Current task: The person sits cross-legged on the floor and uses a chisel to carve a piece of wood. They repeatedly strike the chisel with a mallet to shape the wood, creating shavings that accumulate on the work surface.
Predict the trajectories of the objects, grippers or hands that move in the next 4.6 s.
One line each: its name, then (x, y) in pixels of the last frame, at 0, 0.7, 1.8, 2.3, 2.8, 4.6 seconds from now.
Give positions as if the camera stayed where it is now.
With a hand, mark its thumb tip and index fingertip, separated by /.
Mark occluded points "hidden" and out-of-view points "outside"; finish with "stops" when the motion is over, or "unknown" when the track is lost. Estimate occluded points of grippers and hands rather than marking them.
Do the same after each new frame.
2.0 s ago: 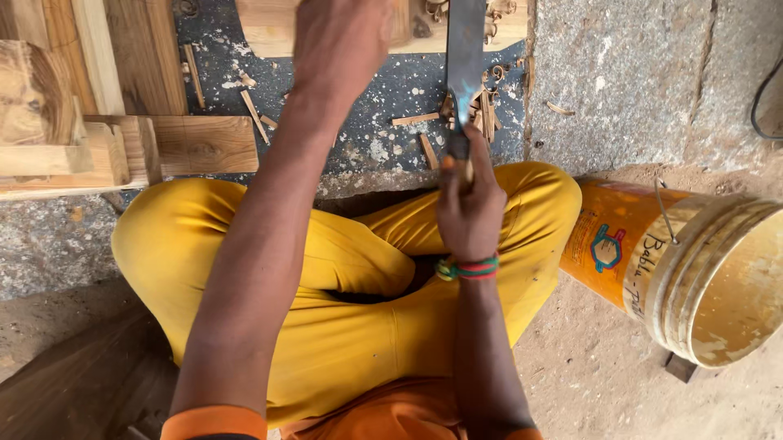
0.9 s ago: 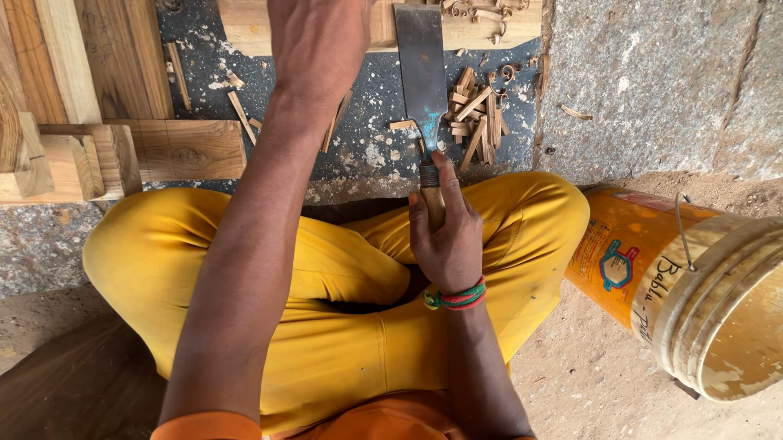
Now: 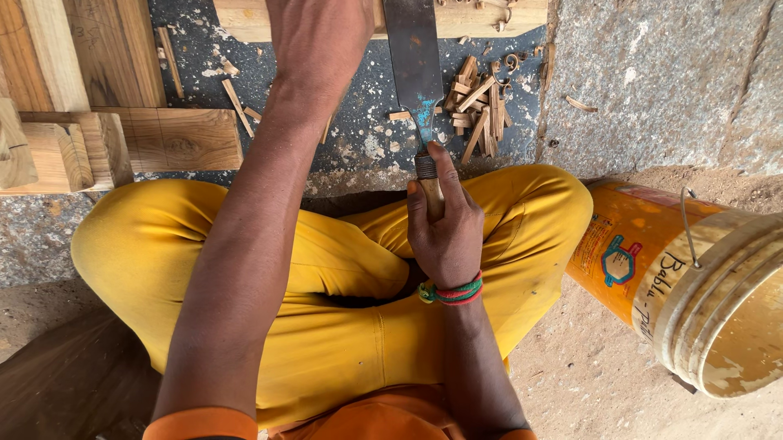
wide flat chisel with wooden handle: (422, 108) (411, 104) hidden hidden (393, 78) (427, 112)
small brown wooden block: (377, 15) hidden hidden hidden (344, 30) (381, 17)
left hand: outside/(352, 6) (357, 2)/(356, 4) (379, 56)/(381, 28) unknown
right hand: (414, 183)/(437, 144) (406, 178)/(425, 136) (393, 172)/(411, 122) (376, 118)/(393, 62) (387, 147)/(406, 102) (413, 189)/(438, 143)

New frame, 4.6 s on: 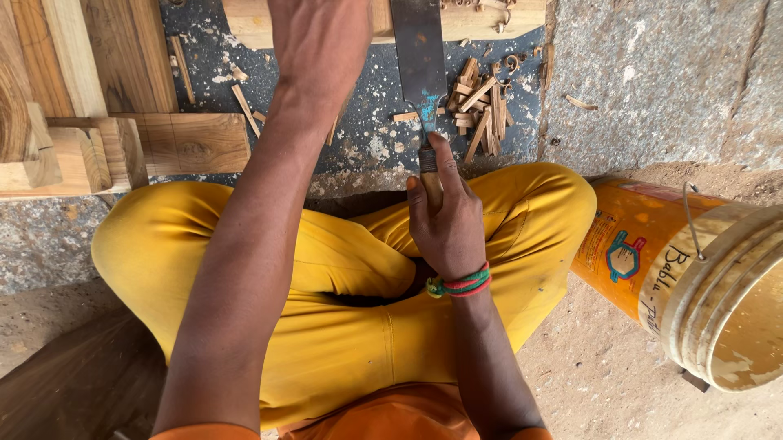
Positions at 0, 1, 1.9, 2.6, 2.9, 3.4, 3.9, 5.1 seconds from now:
wide flat chisel with wooden handle: (426, 104) (424, 102) (425, 100) (426, 101) (410, 101) (403, 97) (405, 97) (415, 95)
left hand: outside (347, 5)/(342, 16) outside/(345, 10) outside/(346, 6) (355, 3)/(351, 10) (367, 12)/(358, 12) (366, 12)/(357, 11) (368, 1)/(358, 10)
right hand: (413, 180)/(437, 134) (409, 182)/(437, 131) (411, 179)/(436, 130) (415, 177)/(435, 130) (406, 177)/(422, 135) (399, 172)/(417, 132) (401, 171)/(416, 132) (416, 160)/(426, 126)

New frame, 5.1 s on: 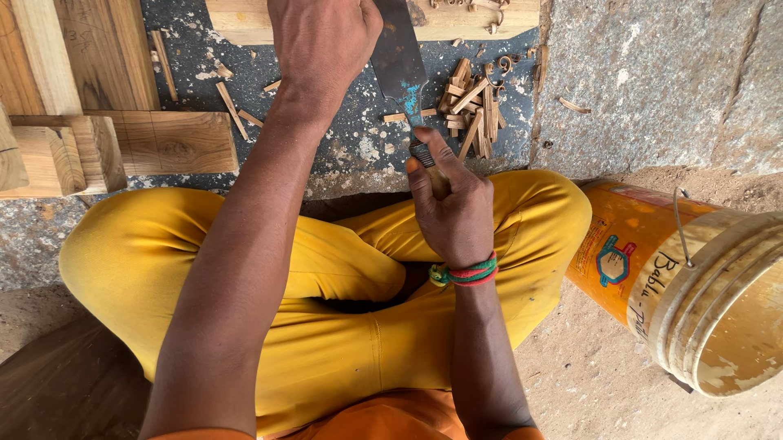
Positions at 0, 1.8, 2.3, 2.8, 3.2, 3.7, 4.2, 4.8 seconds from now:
wide flat chisel with wooden handle: (410, 98) (439, 103) (417, 103) (407, 82) (392, 81) (432, 97) (407, 100) (399, 96)
left hand: outside/(351, 5) outside outside (374, 17)/outside (375, 6)/outside outside outside outside
right hand: (411, 164)/(421, 130) (425, 173)/(440, 136) (413, 177)/(428, 139) (397, 152)/(408, 107) (378, 115)/(399, 71) (429, 168)/(442, 131) (407, 173)/(418, 133) (400, 169)/(409, 125)

